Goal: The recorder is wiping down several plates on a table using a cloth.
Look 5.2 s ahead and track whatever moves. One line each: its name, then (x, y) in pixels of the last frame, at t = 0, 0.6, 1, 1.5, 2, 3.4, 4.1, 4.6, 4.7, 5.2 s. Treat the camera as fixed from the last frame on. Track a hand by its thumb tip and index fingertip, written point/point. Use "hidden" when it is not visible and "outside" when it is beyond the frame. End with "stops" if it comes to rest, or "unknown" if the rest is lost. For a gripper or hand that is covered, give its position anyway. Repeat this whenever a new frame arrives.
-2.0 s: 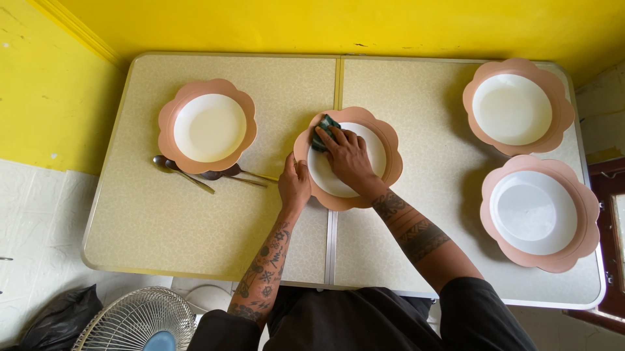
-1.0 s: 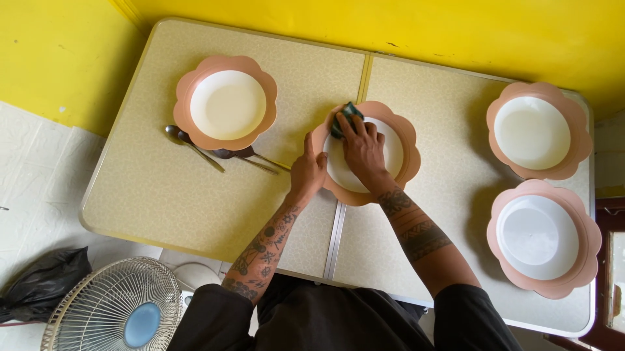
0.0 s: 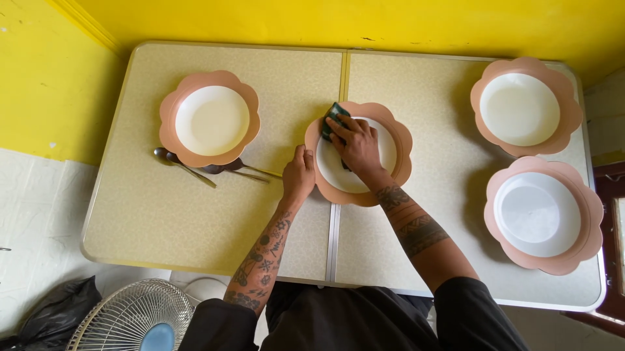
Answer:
white plate with pink scalloped rim: (358, 154) (358, 157) (360, 158) (358, 147) (358, 153) (353, 137) (367, 151) (373, 146) (372, 152) (372, 158)
dark green cloth: (335, 122) (326, 138) (336, 114) (314, 124) (348, 103) (329, 109) (353, 115) (350, 113) (338, 124) (354, 118)
left hand: (310, 150)/(309, 149) (308, 145)/(310, 135) (313, 147)/(312, 137) (307, 148)/(308, 135) (310, 149)/(309, 135) (309, 151)/(308, 140) (320, 136)/(319, 124) (324, 154)/(315, 143) (319, 147)/(318, 137) (324, 151)/(323, 143)
right hand: (332, 136)/(329, 119) (324, 159)/(318, 140) (335, 120)/(334, 105) (314, 149)/(316, 116) (336, 128)/(348, 98) (336, 135)/(328, 103) (360, 137)/(348, 109) (344, 136)/(345, 107) (337, 147)/(336, 120) (355, 140)/(352, 113)

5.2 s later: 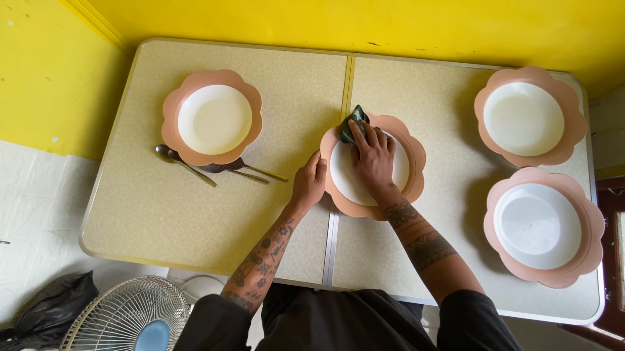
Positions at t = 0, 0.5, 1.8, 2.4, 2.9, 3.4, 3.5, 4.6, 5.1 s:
white plate with pink scalloped rim: (372, 166) (356, 170) (354, 141) (353, 145) (357, 160) (358, 154) stops
dark green cloth: (354, 126) (323, 149) (345, 110) (343, 113) (332, 149) (363, 126) stops
left hand: (324, 158)/(324, 149) (308, 148)/(312, 139) (311, 147)/(296, 127) (313, 157)/(297, 135) (313, 141)/(314, 134) stops
right hand: (355, 147)/(353, 121) (319, 174)/(317, 147) (340, 123)/(342, 103) (343, 128)/(339, 105) (333, 172)/(327, 147) (359, 148)/(358, 120) (353, 152)/(353, 124) (360, 152)/(354, 125) (358, 150)/(354, 124)

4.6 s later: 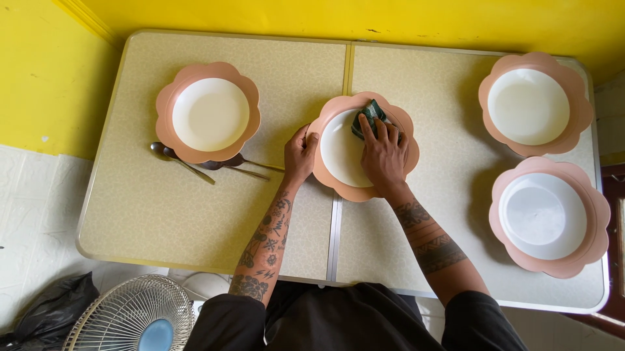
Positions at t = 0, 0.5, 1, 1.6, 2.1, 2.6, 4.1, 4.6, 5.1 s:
white plate with pink scalloped rim: (361, 146) (361, 146) (374, 138) (360, 133) (357, 137) (361, 132) (365, 137) stops
dark green cloth: (368, 119) (367, 119) (353, 115) (377, 110) (326, 130) (364, 107) (364, 117) (339, 125) (357, 121)
right hand: (368, 143)/(362, 115) (367, 142)/(362, 115) (349, 139)/(347, 111) (381, 131)/(371, 107) (335, 153)/(324, 125) (366, 132)/(358, 103) (373, 139)/(363, 112) (342, 150)/(337, 121) (368, 142)/(355, 114)

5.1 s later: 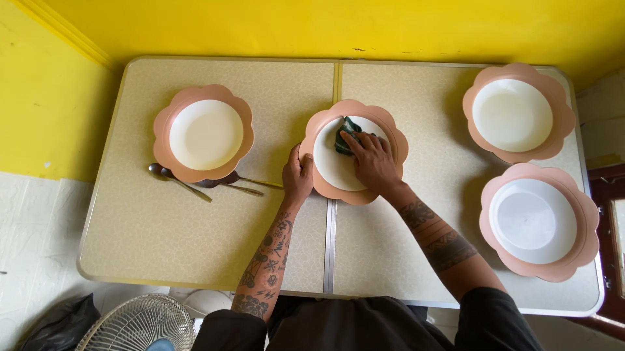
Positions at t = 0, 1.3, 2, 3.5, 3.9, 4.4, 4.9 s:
white plate with pink scalloped rim: (353, 152) (350, 152) (357, 142) (352, 145) (348, 164) (349, 166) (354, 161)
dark green cloth: (348, 137) (346, 144) (373, 134) (359, 136) (350, 155) (353, 149) (329, 149)
left hand: (310, 155)/(305, 141) (305, 152)/(300, 138) (318, 148)/(311, 133) (325, 163)/(317, 151) (303, 146)/(316, 142) (305, 164)/(319, 143) (314, 161)/(319, 151)
right hand: (359, 156)/(345, 130) (351, 167)/(342, 138) (380, 155)/(370, 130) (361, 153)/(365, 128) (354, 176)/(351, 150) (354, 169)/(355, 144) (336, 169)/(331, 143)

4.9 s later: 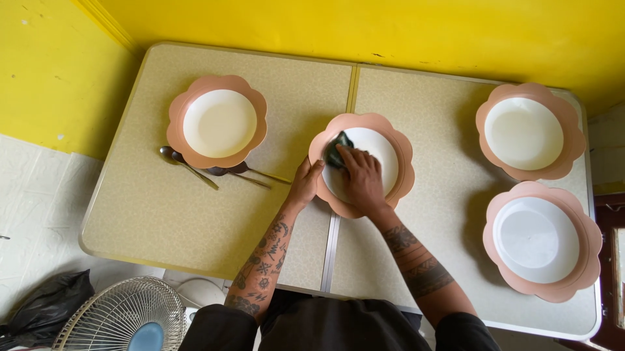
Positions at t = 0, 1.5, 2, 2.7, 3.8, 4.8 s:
white plate with pink scalloped rim: (361, 165) (377, 160) (378, 165) stops
dark green cloth: (338, 150) (354, 140) (345, 150) (364, 127) (350, 144) (366, 129)
left hand: (321, 161)/(327, 152) (330, 157)/(331, 167) (332, 159)/(329, 140) (330, 160)/(326, 142) (326, 166)/(327, 142) (331, 166)/(332, 142)
right hand: (343, 171)/(340, 144) (352, 162)/(355, 134) (349, 171)/(348, 147) (351, 148)/(366, 120) (343, 169)/(349, 140) (373, 151)/(364, 123)

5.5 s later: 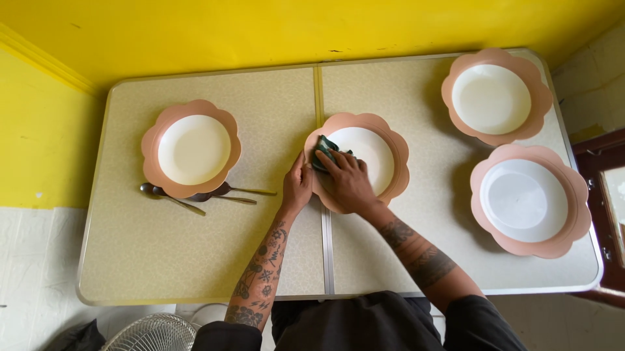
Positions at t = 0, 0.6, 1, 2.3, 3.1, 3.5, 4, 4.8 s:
white plate with pink scalloped rim: (356, 163) (351, 161) (353, 163) (343, 148) (331, 164) (338, 172) stops
dark green cloth: (325, 154) (323, 142) (332, 153) (369, 174) (382, 121) (322, 141) (334, 127) (350, 126)
left hand: (307, 162)/(302, 150) (303, 165)/(295, 147) (306, 164)/(301, 145) (292, 148)/(301, 138) (282, 155)/(289, 150) (293, 156)/(297, 151) stops
right hand: (322, 177)/(321, 149) (334, 162)/(319, 139) (345, 168)/(327, 148) (370, 192)/(357, 162) (374, 124)/(381, 111) (311, 158)/(324, 128) (330, 131)/(342, 128) (344, 131)/(358, 129)

